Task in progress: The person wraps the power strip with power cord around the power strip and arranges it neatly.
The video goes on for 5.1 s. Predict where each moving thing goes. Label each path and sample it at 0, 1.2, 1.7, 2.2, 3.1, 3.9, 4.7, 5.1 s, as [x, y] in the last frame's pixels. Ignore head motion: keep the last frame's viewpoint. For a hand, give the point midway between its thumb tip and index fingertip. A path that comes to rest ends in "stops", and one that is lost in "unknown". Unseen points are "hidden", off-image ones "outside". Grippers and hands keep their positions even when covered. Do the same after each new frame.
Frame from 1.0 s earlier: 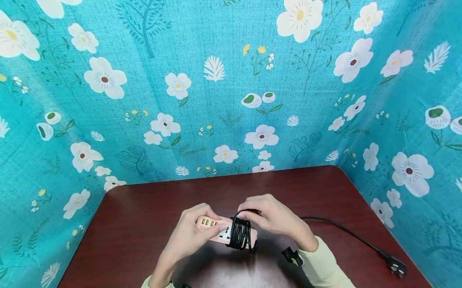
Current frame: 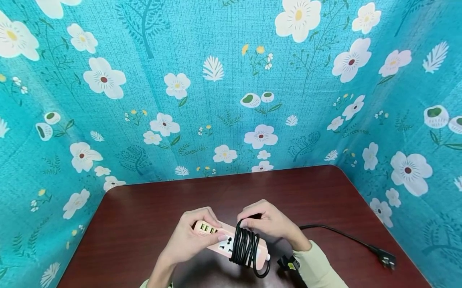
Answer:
pink power strip with black cord: [234, 242] [233, 215] [232, 209] [228, 202] [226, 201] [216, 197] [222, 202] [227, 210]
left hand: [225, 235] [223, 208] [223, 203] [220, 198] [219, 198] [211, 195] [219, 200] [225, 209]
right hand: [245, 227] [243, 222] [237, 226] [234, 222] [234, 232] [247, 231] [251, 212] [251, 208]

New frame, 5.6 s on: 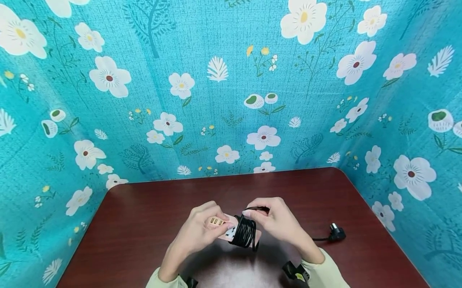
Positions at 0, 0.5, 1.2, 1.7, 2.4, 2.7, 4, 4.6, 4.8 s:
pink power strip with black cord: [235, 230] [237, 238] [241, 245] [247, 246] [247, 229] [238, 215] [227, 196] [224, 193] [217, 191]
left hand: [233, 226] [234, 232] [235, 236] [240, 233] [238, 220] [228, 208] [220, 193] [217, 193] [210, 191]

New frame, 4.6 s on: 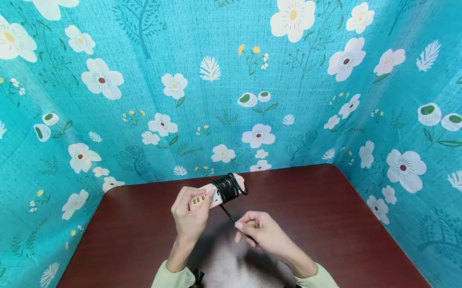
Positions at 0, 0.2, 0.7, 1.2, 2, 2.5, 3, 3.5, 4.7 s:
pink power strip with black cord: [219, 191] [212, 190] [212, 191] [217, 193] [232, 219] [238, 235] [238, 242] [238, 238] [231, 213]
left hand: [212, 192] [206, 190] [206, 191] [213, 194] [229, 216] [233, 230] [231, 233] [230, 229] [221, 204]
right hand: [240, 228] [244, 229] [251, 231] [250, 220] [248, 208] [249, 212] [244, 212] [244, 210] unknown

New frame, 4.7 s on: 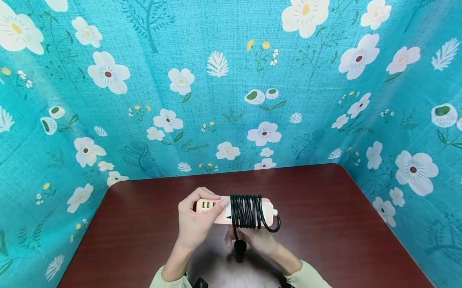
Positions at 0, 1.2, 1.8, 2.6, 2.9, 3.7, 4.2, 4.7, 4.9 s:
pink power strip with black cord: [237, 211] [230, 202] [230, 205] [234, 216] [236, 223] [238, 231] [240, 222] [239, 216] [238, 213]
left hand: [226, 203] [224, 199] [226, 203] [232, 215] [234, 221] [237, 235] [238, 226] [238, 224] [236, 222]

